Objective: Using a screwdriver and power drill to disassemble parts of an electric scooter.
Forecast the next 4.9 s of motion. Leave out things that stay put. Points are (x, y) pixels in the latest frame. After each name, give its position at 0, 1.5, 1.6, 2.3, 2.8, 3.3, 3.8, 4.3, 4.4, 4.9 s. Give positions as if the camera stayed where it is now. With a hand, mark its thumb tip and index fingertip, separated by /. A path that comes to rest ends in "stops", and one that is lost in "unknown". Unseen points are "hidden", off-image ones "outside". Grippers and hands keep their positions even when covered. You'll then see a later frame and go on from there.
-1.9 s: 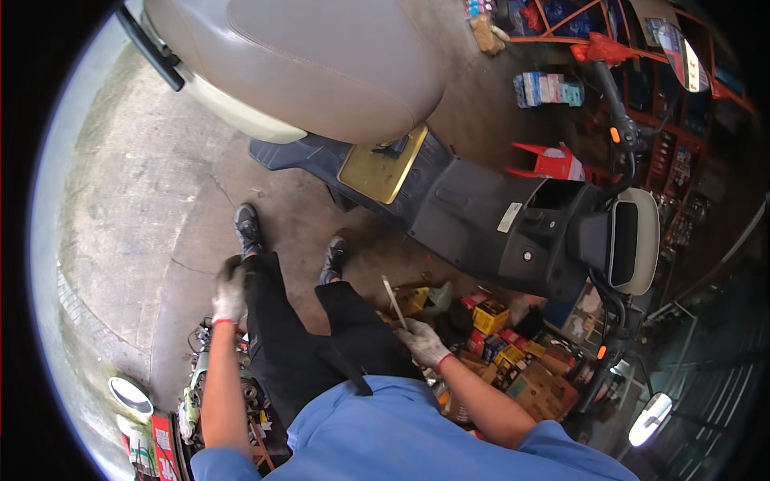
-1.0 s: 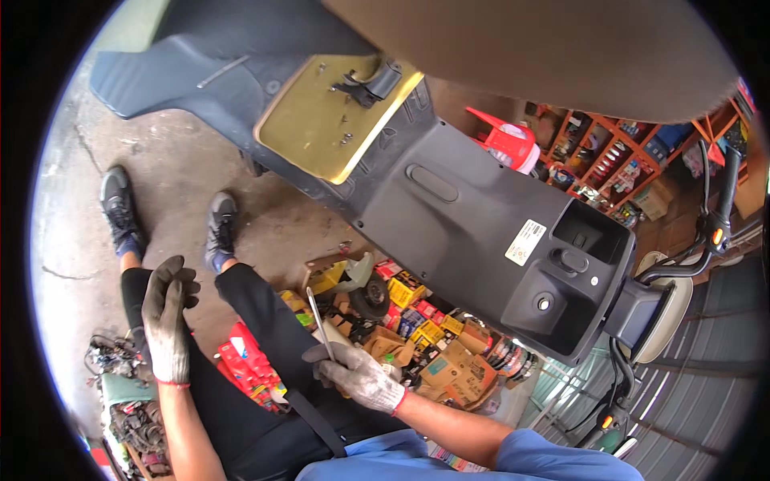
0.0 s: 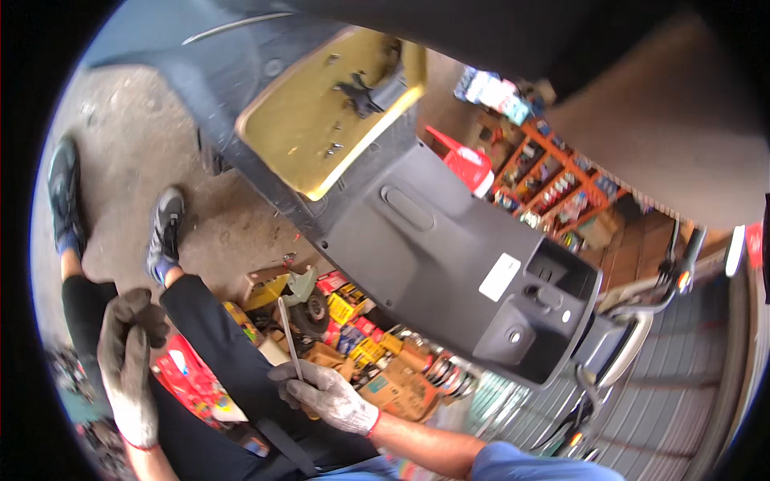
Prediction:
yellow-handled screwdriver: (295, 358) (325, 323) (331, 335) (499, 327) (500, 259) (509, 259) (509, 266) (513, 268) (517, 267) (516, 260)
left hand: (137, 323)/(143, 296) (126, 257)/(130, 240) (100, 312)/(100, 284) (501, 356)/(471, 322) (523, 253)/(498, 227) (535, 245)/(504, 220) (533, 255)/(505, 232) (540, 262)/(516, 234) (545, 265)/(525, 234) (533, 266)/(526, 243)
right hand: (293, 383)/(274, 376) (312, 342)/(297, 339) (318, 341)/(299, 344) (514, 313)/(500, 310) (499, 266)/(494, 260) (506, 271)/(501, 262) (508, 276)/(501, 268) (509, 275)/(503, 268) (511, 275)/(505, 268) (512, 271)/(507, 262)

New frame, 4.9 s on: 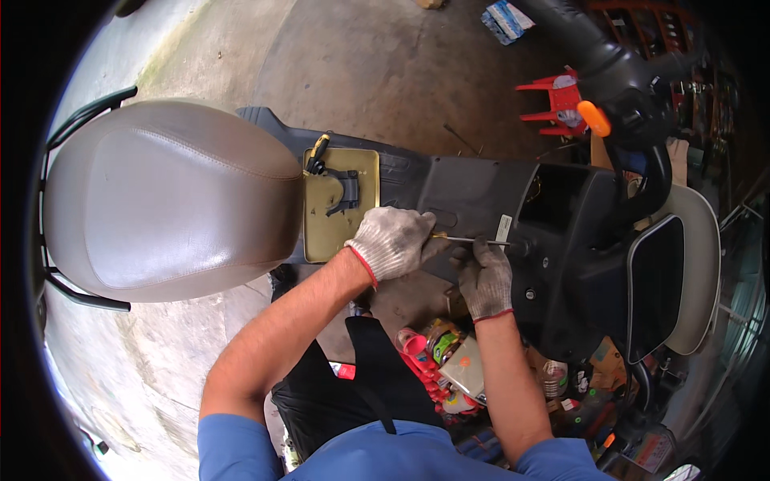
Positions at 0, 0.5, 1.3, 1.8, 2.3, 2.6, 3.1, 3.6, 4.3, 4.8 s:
black U-shaped plastic bracket: (348, 191) (348, 191) (348, 191) (348, 191) (348, 191) (334, 175) (332, 194) (348, 198) stops
small black plastic ring: hidden hidden hidden hidden hidden hidden (343, 209) (361, 228) stops
left hand: (440, 241)/(420, 231) (423, 249)/(413, 229) (398, 219)/(395, 237) (413, 236)/(407, 224) (419, 248)/(410, 233) (416, 258)/(409, 232) (419, 248)/(420, 245) (423, 248)/(412, 241) (410, 245)/(406, 224) (396, 231)/(387, 225)
right hand: (480, 237)/(477, 230) (479, 237)/(474, 235) (476, 230)/(473, 232) (479, 232)/(478, 232) (402, 238)/(396, 227) (318, 176)/(335, 162) (344, 221)/(355, 201) (381, 249)/(378, 240) (464, 237)/(464, 231) (465, 234)/(464, 230)

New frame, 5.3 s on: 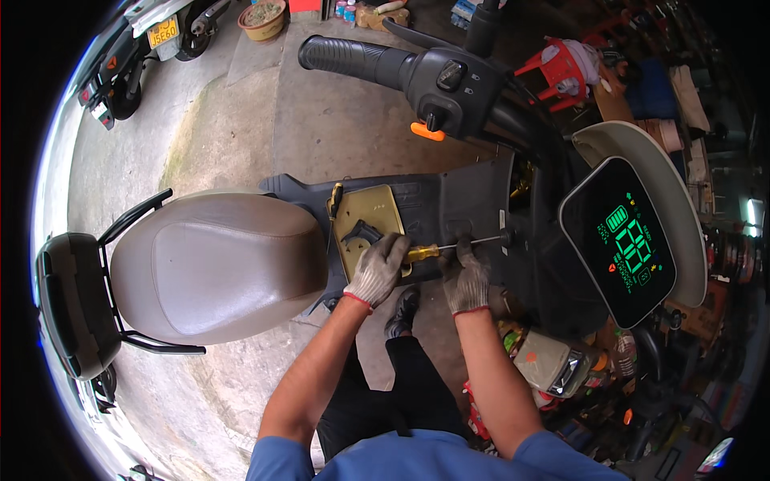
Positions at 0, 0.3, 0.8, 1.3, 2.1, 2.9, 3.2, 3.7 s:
left hand: (409, 254)/(403, 242) (403, 257)/(395, 239) (428, 242)/(421, 226) (517, 241)/(506, 229) (516, 245)/(508, 224) (432, 261)/(429, 248) (434, 249)/(431, 235) (444, 263)/(439, 242)

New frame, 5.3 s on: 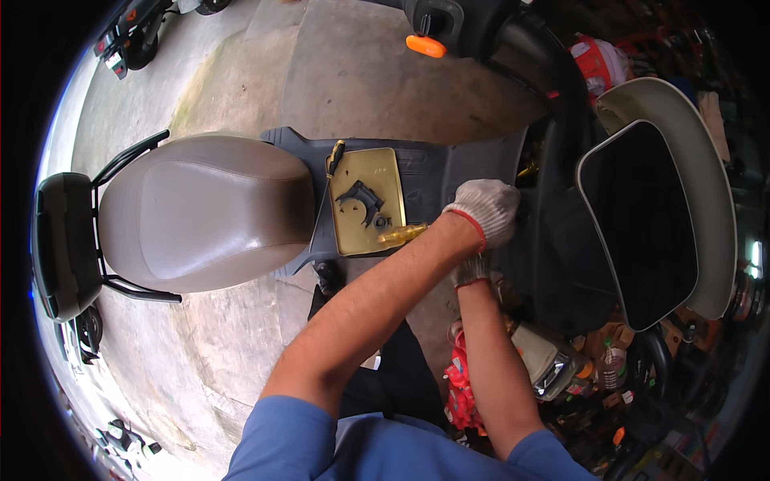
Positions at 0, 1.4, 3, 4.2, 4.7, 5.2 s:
yellow-handled screwdriver: (423, 231) (445, 228) (453, 204) (433, 212) (436, 207) (452, 193)
left hand: (511, 214)/(508, 204) (412, 244)/(405, 228) (411, 215)/(414, 198) (426, 208)/(420, 198) (417, 201)/(420, 187) (415, 198)/(422, 180)
right hand: (484, 219)/(465, 203) (476, 213)/(474, 211) (496, 206)/(492, 189) (484, 245)/(485, 233) (485, 217)/(485, 199) (493, 200)/(480, 184)

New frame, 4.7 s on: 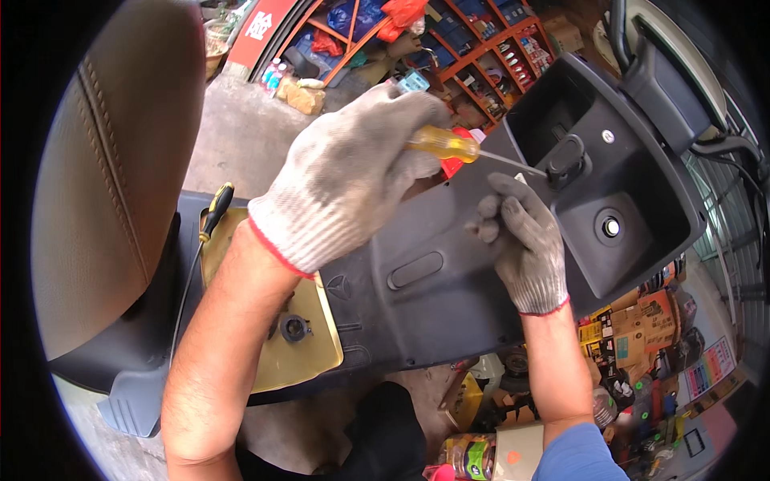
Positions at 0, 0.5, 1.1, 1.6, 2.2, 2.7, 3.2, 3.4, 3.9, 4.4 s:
yellow-handled screwdriver: (474, 152) (464, 160) (473, 159) (470, 160) (462, 162) (466, 154) (472, 151) (470, 151) (467, 157) (469, 159)
left hand: (423, 159)/(434, 121) (413, 159)/(409, 142) (412, 167)/(417, 132) (420, 167)/(417, 135) (422, 146)/(409, 144) (423, 151)/(412, 129) (434, 146)/(421, 121) (429, 149)/(417, 126) (434, 156)/(424, 131) (429, 170)/(432, 137)
right hand: (512, 203)/(494, 187) (522, 162)/(492, 152) (524, 160)/(495, 152) (521, 160)/(493, 151) (518, 161)/(488, 152) (546, 200)/(538, 186) (543, 122)/(534, 111) (544, 106)/(532, 92) (546, 142)/(534, 130) (542, 142)/(537, 134)

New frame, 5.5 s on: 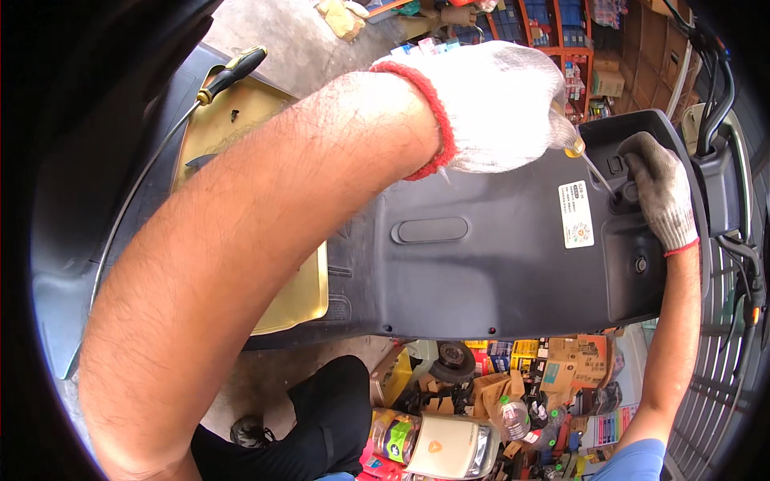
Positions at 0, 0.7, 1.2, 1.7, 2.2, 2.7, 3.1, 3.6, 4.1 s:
yellow-handled screwdriver: (577, 149) (580, 146) (591, 155) (597, 159) (603, 168) (582, 160) (569, 125) (569, 122) (582, 121)
left hand: (555, 129)/(533, 100) (565, 123)/(540, 91) (571, 128)/(558, 110) (585, 155)/(570, 122) (572, 165)/(576, 140) (587, 152)/(573, 126) (566, 89)/(535, 64) (591, 85)/(530, 67) (595, 72)/(557, 55)
right hand: (632, 155)/(627, 147) (630, 149)/(625, 142) (631, 153)/(626, 145) (628, 153)/(625, 147) (634, 153)/(632, 145) (603, 186)/(581, 172) (592, 156)/(573, 143) (593, 152)/(578, 142) (600, 159)/(591, 150)

